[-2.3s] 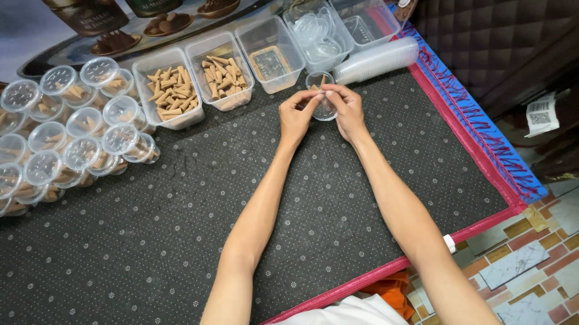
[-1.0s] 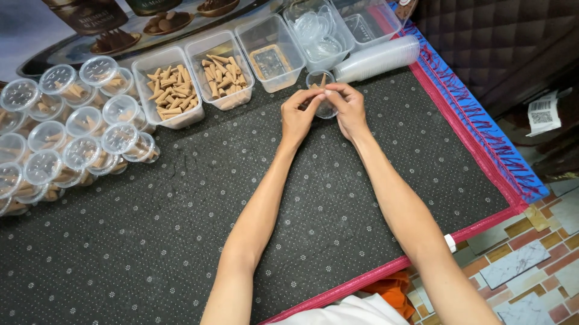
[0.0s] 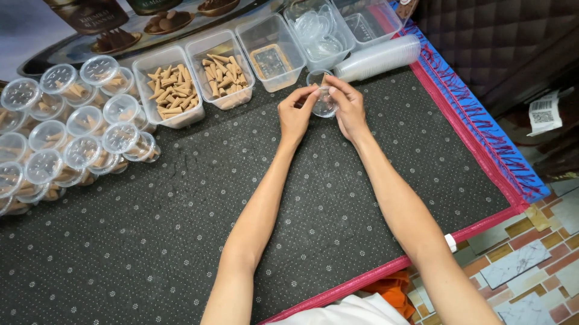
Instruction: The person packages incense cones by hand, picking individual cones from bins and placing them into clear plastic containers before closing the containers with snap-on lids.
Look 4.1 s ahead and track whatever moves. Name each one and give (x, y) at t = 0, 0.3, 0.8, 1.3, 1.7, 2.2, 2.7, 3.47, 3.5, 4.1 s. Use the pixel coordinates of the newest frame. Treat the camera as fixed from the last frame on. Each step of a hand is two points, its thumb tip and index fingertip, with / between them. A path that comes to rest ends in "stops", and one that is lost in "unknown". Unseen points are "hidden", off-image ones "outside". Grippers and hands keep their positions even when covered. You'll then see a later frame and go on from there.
clear perforated plastic lid: (325, 102) (326, 103) (326, 104) (326, 102) (324, 102) (325, 103) (324, 104) (343, 82) (343, 80) (318, 87)
clear plastic cup with incense cones: (320, 81) (320, 81) (320, 81) (320, 81) (320, 81) (320, 81) (320, 81) (317, 89) (318, 90) (312, 93)
left hand: (321, 92)/(319, 85) (326, 94)/(323, 86) (324, 94)/(322, 88) (321, 92)/(319, 87) (323, 93)/(318, 81) (326, 95)/(324, 89) (322, 93)/(321, 88) (327, 100)/(315, 88) (329, 101)/(316, 86) (321, 98)/(311, 81)
right hand: (327, 88)/(326, 78) (328, 89)/(328, 83) (328, 89)/(325, 82) (331, 86)/(328, 78) (328, 88)/(330, 83) (328, 90)/(329, 83) (325, 91)/(323, 85) (354, 76)/(350, 68) (351, 76)/(347, 67) (319, 94)/(312, 79)

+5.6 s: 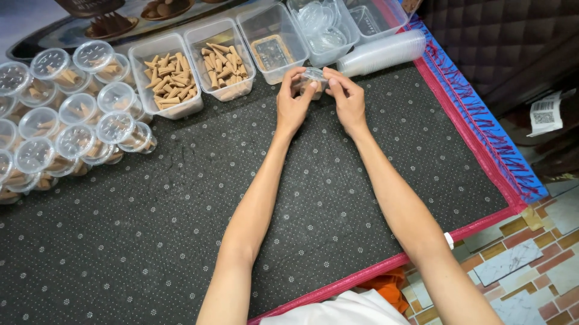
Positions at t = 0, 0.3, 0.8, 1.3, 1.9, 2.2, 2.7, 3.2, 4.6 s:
clear perforated plastic lid: (314, 75) (313, 78) (314, 80) (315, 81) (314, 72) (318, 77) (319, 79) (320, 84) (317, 88)
left hand: (316, 83)/(304, 67) (320, 87)/(310, 69) (322, 89)/(313, 67) (321, 93)/(317, 68) (322, 87)/(308, 65) (318, 81)/(304, 65) (318, 85)/(308, 65) (314, 82)/(314, 68) (311, 79)/(309, 71)
right hand: (331, 79)/(323, 72) (321, 85)/(321, 77) (328, 81)/(325, 81) (321, 86)/(323, 83) (330, 78)/(329, 73) (328, 83)/(331, 76) (318, 91)/(328, 68) (317, 94)/(325, 69) (314, 102)/(319, 72)

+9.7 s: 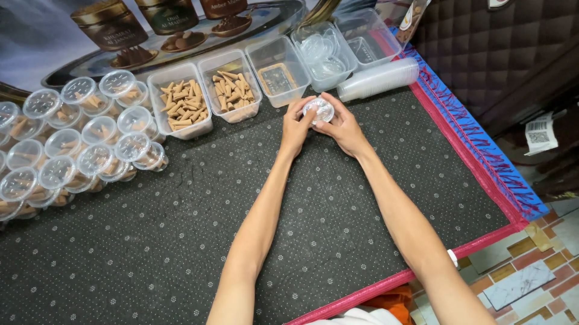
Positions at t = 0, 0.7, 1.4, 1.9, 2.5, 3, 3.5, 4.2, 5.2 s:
clear perforated plastic lid: (318, 111) (318, 113) (319, 111) (316, 112) (315, 113) (264, 119) (77, 144) outside outside
clear plastic cup with incense cones: (318, 115) (318, 116) (319, 116) (316, 117) (315, 117) (265, 124) (83, 150) outside outside
left hand: (317, 107)/(314, 94) (322, 111)/(317, 96) (321, 111)/(315, 96) (316, 108)/(314, 96) (314, 108)/(314, 98) (262, 108)/(261, 102) (85, 147)/(72, 128) outside (60, 144)/(56, 137)
right hand: (313, 125)/(323, 93) (315, 125)/(322, 95) (313, 127)/(323, 94) (312, 128)/(321, 95) (312, 128)/(320, 96) (261, 133)/(265, 99) (92, 155)/(91, 119) outside (67, 139)/(58, 128)

